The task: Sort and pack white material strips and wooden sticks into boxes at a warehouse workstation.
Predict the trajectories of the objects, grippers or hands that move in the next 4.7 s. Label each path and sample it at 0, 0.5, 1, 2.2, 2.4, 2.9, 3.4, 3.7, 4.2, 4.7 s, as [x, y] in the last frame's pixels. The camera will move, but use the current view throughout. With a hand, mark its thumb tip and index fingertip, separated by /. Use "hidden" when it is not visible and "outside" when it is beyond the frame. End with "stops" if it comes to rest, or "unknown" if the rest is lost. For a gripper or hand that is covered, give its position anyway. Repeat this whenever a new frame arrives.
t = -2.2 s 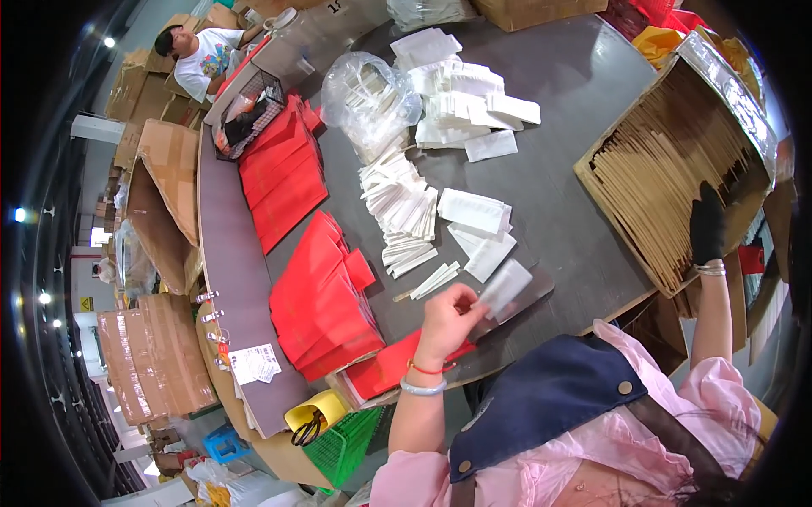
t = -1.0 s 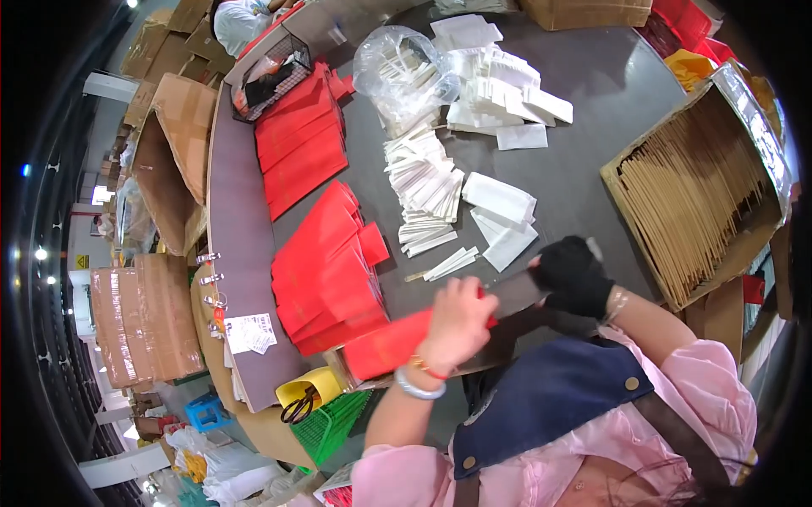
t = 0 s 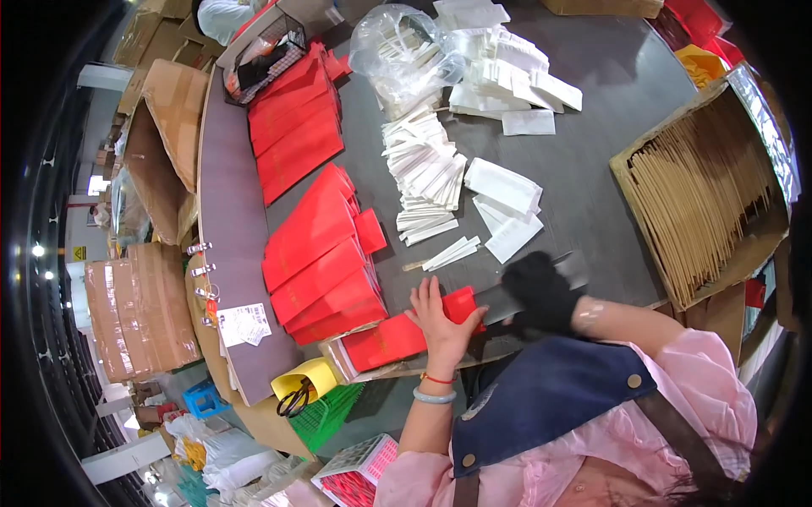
metal guide scoop: [527, 290] [522, 289] [522, 289] [521, 273] [545, 262] [543, 279] [522, 286] stops
red paper sleeve: [403, 335] [424, 334] [424, 334] [392, 327] [333, 321] stops
red paper sleeve: hidden hidden hidden hidden [437, 325] [397, 341] [413, 344] [413, 344] [413, 344] [407, 341]
stack of white napkins: [504, 190] [504, 190] [504, 190] [504, 190] [504, 190] [504, 190] [487, 194] [513, 220] stops
white folded napkin: hidden hidden hidden hidden hidden hidden hidden hidden [509, 216] [513, 289]
left hand: [478, 308]/[431, 280] [441, 256]/[435, 258] [499, 263]/[486, 260] [469, 308]/[476, 292] [441, 299]/[411, 273] [476, 308]/[428, 284] [439, 258]/[432, 248] [434, 254]/[432, 254] [498, 238]/[495, 225] [492, 310]/[482, 284]
right hand: [512, 326]/[503, 285] [712, 213]/[717, 200] [709, 213]/[714, 194] [545, 291]/[541, 245] [559, 284]/[565, 242] [553, 303]/[550, 261] [498, 230]/[491, 187] [552, 238]/[530, 202] [701, 218]/[706, 205] [607, 254]/[598, 242]

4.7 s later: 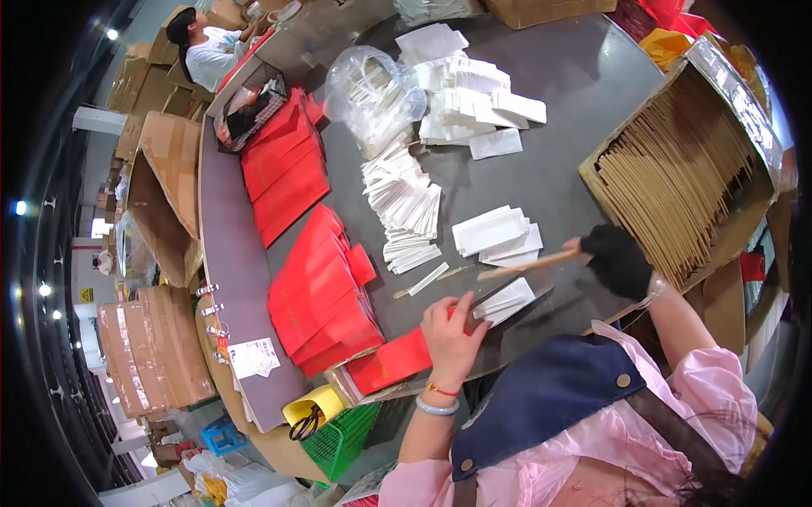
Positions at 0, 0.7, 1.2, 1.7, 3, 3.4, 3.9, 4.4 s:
metal guide scoop: [523, 294] [539, 273] [538, 281] [530, 294] [514, 301] [514, 301] [514, 301] [523, 283]
red paper sleeve: [401, 357] [422, 345] [341, 341] stops
white folded napkin: hidden hidden hidden hidden [497, 232] [500, 245] [503, 305] [511, 301]
pair of wooden chopsticks: hidden hidden hidden hidden hidden [645, 157] [506, 301] hidden
thin white wrapped strip: [429, 279] [429, 279] [429, 279] [429, 279] [463, 250] hidden hidden hidden
left hand: [487, 324]/[474, 299] [491, 327]/[498, 303] [470, 321]/[421, 300] [476, 323]/[426, 299] [477, 247]/[468, 237] [484, 271]/[476, 273] [490, 336]/[470, 302] [489, 328]/[495, 300]
right hand: [596, 257]/[585, 247] [520, 317]/[511, 283] [547, 303]/[544, 261] [540, 317]/[533, 278] [706, 195]/[709, 186] [664, 215]/[660, 208] [540, 289]/[530, 282] [520, 311]/[510, 274]

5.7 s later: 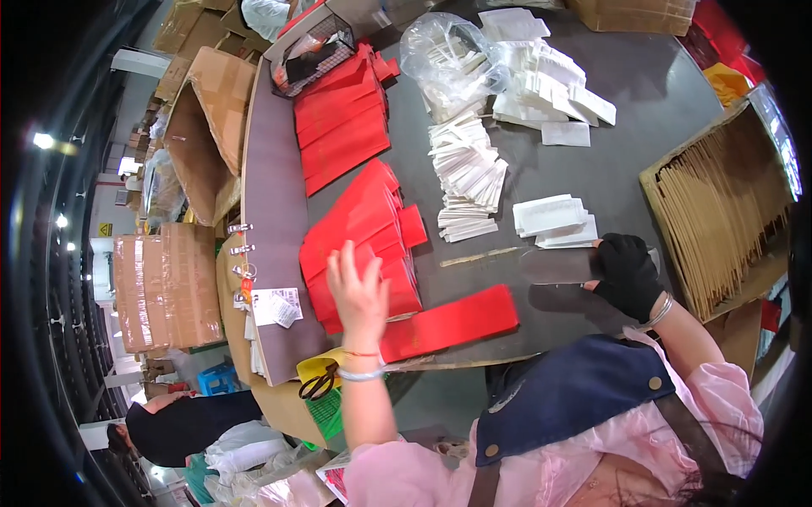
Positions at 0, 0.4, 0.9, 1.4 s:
metal guide scoop: [577, 266] [573, 278] [540, 294] [559, 284]
red paper sleeve: [447, 324] [431, 329] stops
left hand: [389, 280]/[381, 266] [511, 305]/[470, 281] [484, 260]/[466, 241] [516, 233]/[512, 229]
right hand: [591, 289]/[599, 249] [582, 300]/[587, 259] [556, 299]/[552, 260] [728, 242]/[734, 226]

